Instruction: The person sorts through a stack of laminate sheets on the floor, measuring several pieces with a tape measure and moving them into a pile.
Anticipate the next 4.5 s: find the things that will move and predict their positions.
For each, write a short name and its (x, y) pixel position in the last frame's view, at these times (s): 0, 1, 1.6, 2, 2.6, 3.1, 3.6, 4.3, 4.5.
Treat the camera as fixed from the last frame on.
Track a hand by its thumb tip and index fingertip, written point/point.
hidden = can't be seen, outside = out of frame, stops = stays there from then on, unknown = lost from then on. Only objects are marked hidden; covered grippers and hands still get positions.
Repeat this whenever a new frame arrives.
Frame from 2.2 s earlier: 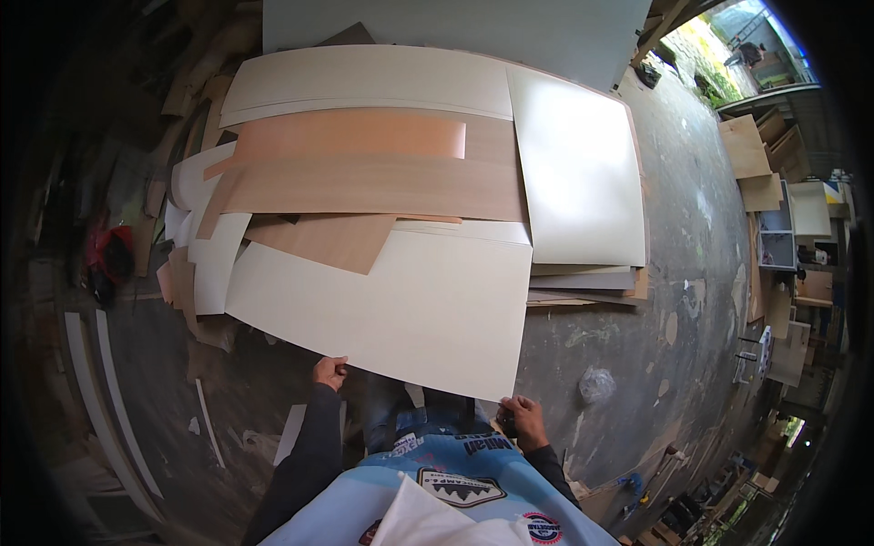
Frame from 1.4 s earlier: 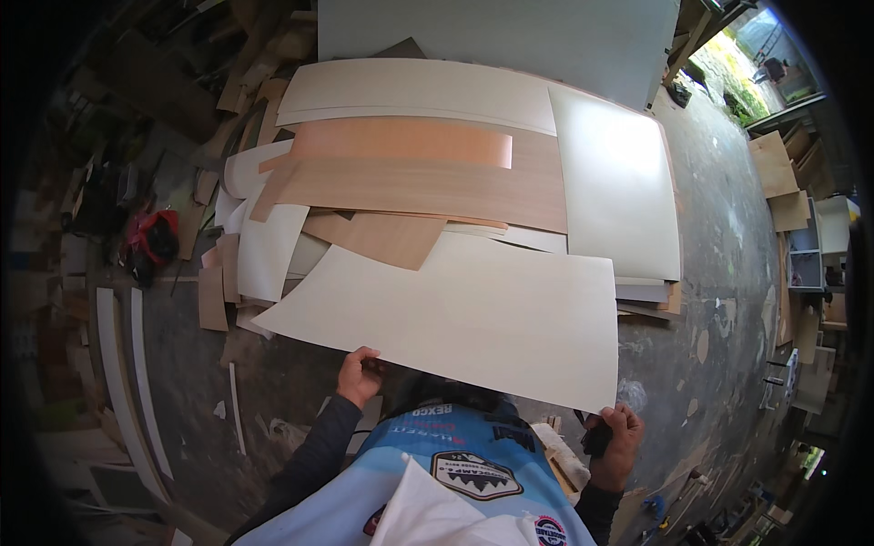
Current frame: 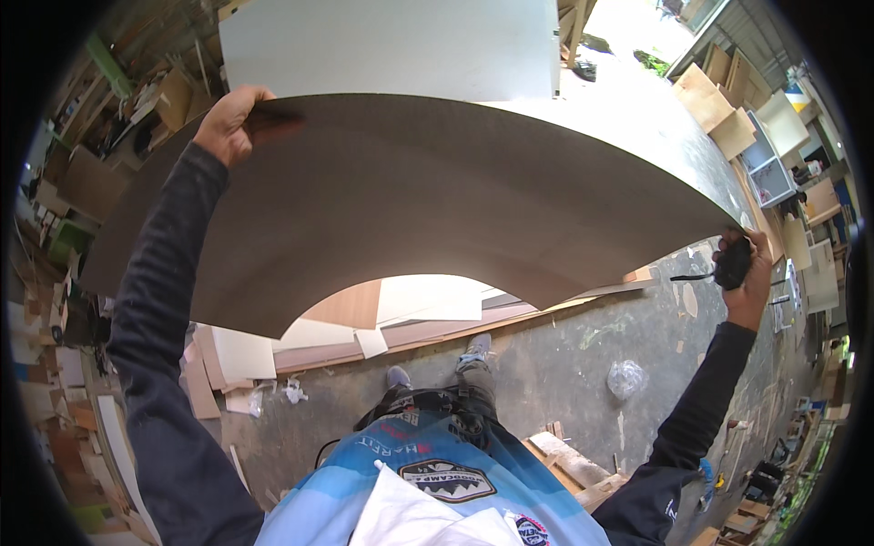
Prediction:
large white laminate sheet: (423, 191) (569, 180) (550, 214) (543, 208) (554, 209) (560, 208) (545, 182) stops
black and yellow tape measure: (732, 262) (602, 354) (530, 317) (520, 311) (526, 288) (541, 276) (528, 321) (394, 366) (371, 350)
left hand: (277, 95)/(286, 97) (490, 123)/(490, 123) (466, 324)/(454, 326) (457, 309)/(453, 321) (516, 251)/(506, 237) (530, 236)/(519, 221) (473, 332)/(466, 334) (386, 354)/(390, 353) (365, 340)/(365, 342)
right hand: (751, 229)/(738, 231) (609, 341)/(605, 344) (532, 305)/(530, 310) (527, 300)/(526, 303) (531, 275)/(530, 280) (543, 263)/(541, 270) (521, 309)/(520, 315) (408, 339)/(412, 340) (406, 304)/(407, 309)

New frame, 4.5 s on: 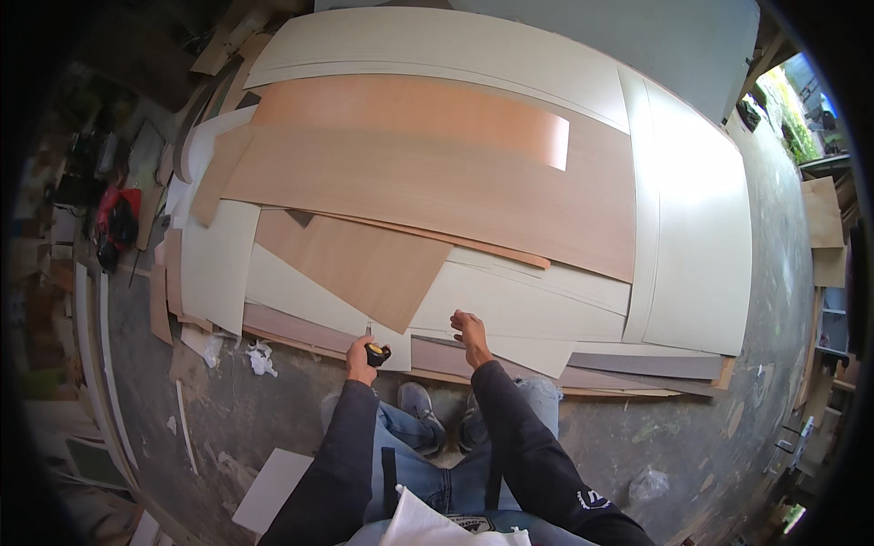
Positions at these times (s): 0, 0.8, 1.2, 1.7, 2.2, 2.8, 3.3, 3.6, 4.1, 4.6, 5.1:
black and yellow tape measure: (376, 354) (385, 281) (409, 277) (394, 253) (358, 224) (352, 172) hidden hidden hidden (358, 160) (379, 189)
bunch of wood-grain laminate sheets: (423, 177) (416, 154) (433, 161) (434, 158) (426, 150) (533, 128) (589, 160) (593, 169) (575, 136) (440, 110) (438, 112)
small brown laminate offcut: hidden hidden hidden hidden (398, 200) (398, 200) (398, 200) (392, 196) (344, 228) stops
left hand: (372, 336)/(371, 337) (386, 258)/(392, 259) (407, 255)/(411, 254) (376, 225)/(392, 219) (322, 196)/(348, 179) (327, 141)/(355, 123) (332, 104)/(356, 92) (339, 110)/(359, 96) (346, 115)/(369, 99) (342, 138)/(355, 126) (364, 163)/(372, 159)
right hand: (456, 311)/(453, 314) (465, 224)/(457, 220) (476, 220)/(465, 214) (490, 199)/(477, 191) (504, 185)/(489, 179) (524, 156)/(514, 149) (498, 190)/(482, 178) (443, 194)/(440, 192) (499, 180)/(513, 167) (503, 199)/(512, 185) (485, 258)/(501, 263)

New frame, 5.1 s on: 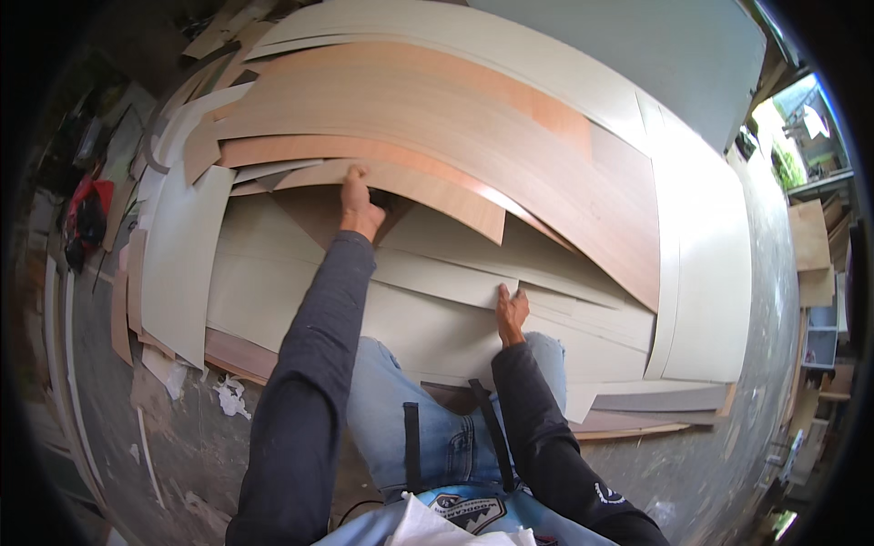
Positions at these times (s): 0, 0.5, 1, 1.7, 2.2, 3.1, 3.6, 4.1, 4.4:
black and yellow tape measure: (378, 201) (363, 254) (238, 391) (340, 540) (501, 496) (626, 502) (731, 484) (705, 508) (741, 503)
medium white laminate sheet: (444, 277) (381, 291) (415, 402) (794, 450) (812, 331) (685, 264) stops
bunch of wood-grain laminate sheets: (437, 123) (425, 155) (435, 166) stops
left hand: (363, 166)/(372, 163) (365, 221)/(364, 227) (206, 358)/(211, 351) (312, 518)/(318, 519) (515, 453)/(505, 454) (652, 468)/(639, 469) (742, 466)/(722, 466) (699, 489)/(690, 489) (611, 419)/(601, 414)
right hand: (493, 289)/(509, 295) (432, 371)/(427, 369) outside unknown

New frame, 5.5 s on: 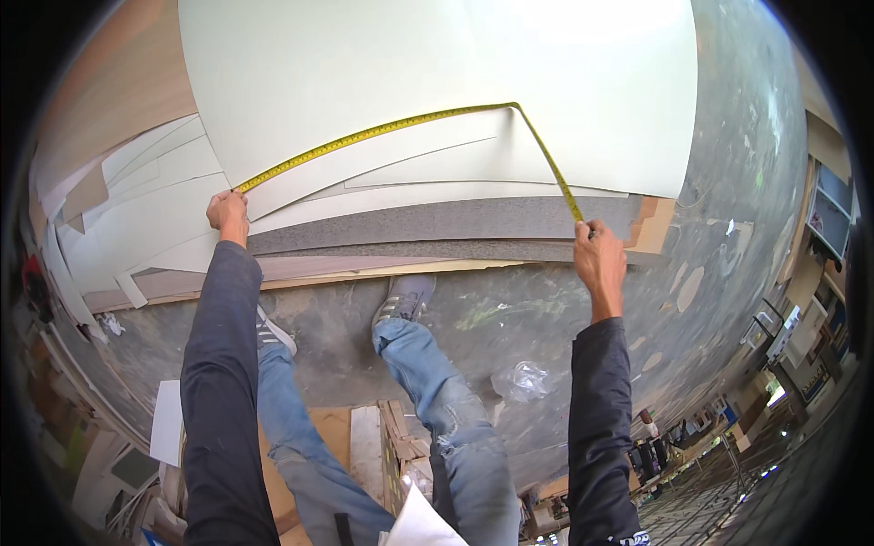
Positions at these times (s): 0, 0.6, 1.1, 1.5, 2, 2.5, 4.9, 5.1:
black and yellow tape measure: (589, 232) (589, 213) (535, 375) (451, 297) (393, 135) (420, 209) (214, 406) (160, 402)
left hand: (236, 192)/(233, 194) (244, 192)/(239, 193) (205, 133)/(196, 132) (275, 144)/(268, 119) (314, 208)/(327, 168) (302, 211)/(322, 168) (188, 373)/(209, 353) (156, 383)/(166, 361)
right hand: (583, 224)/(588, 231) (586, 204)/(595, 215) (533, 359)/(528, 360) (450, 277)/(446, 276) (383, 115)/(392, 120) (404, 207)/(419, 200) (220, 417)/(206, 388) (169, 414)/(143, 381)

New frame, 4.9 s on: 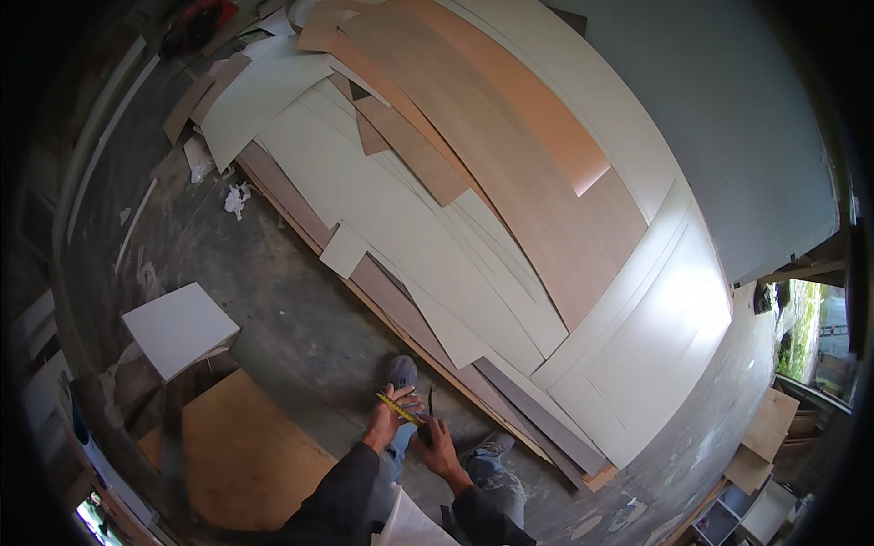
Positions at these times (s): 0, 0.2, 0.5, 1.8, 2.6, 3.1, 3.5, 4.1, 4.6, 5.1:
black and yellow tape measure: (426, 431) (397, 395) (336, 310) (331, 196) stops
long white laminate sheet: hidden hidden hidden (379, 160) (370, 143) (372, 152) (378, 176) (376, 176) (365, 175) (360, 157)
bunch of wood-grain laminate sheets: (492, 143) (492, 143) (492, 143) (492, 143) (459, 110) (470, 118) (493, 142) stops
bunch of narrow white laminate strips: (492, 246) (492, 246) (492, 246) (487, 229) (483, 222) (487, 228) (488, 249) (492, 248) (495, 238) (495, 238)
left hand: (388, 384)/(414, 389) (370, 366)/(401, 367) (328, 296)/(343, 289) (353, 128)/(353, 136) (332, 98)/(334, 94) (330, 108)/(333, 107) (315, 115)/(319, 121) (320, 121)/(320, 127) (324, 135)/(324, 135) (352, 156)/(347, 155)
right hand: (414, 439)/(425, 415) (391, 408)/(403, 370) (356, 330)/(354, 295) (451, 205)/(443, 206) (462, 200)/(456, 200) (439, 206)/(440, 206) (433, 229)/(428, 226) (497, 289)/(488, 292) (473, 279)/(491, 270) (489, 291)/(502, 265)

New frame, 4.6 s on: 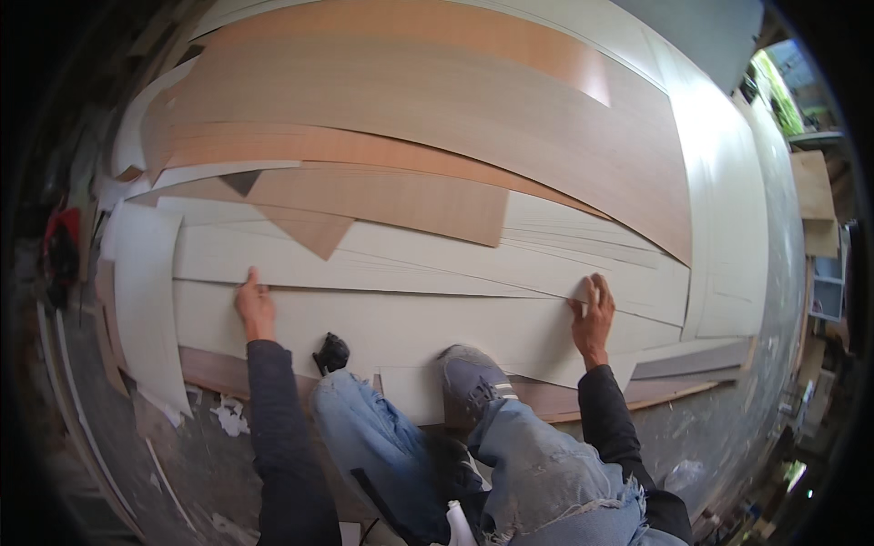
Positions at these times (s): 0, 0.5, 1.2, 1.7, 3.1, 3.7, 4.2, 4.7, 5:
long white laminate sheet: (341, 273) (319, 263) (370, 281) (417, 303) hidden hidden hidden (785, 342) (710, 287)
bunch of narrow white laminate strips: (567, 239) (567, 239) (566, 221) (562, 213) (612, 261) stops
left hand: (253, 269)/(254, 267) (308, 271)/(302, 274) (365, 298)/(342, 297) (349, 346)/(326, 338) unknown
right hand: (572, 302)/(589, 279) (599, 303)/(596, 263) (618, 257)/(618, 249) (621, 248)/(619, 238) unknown

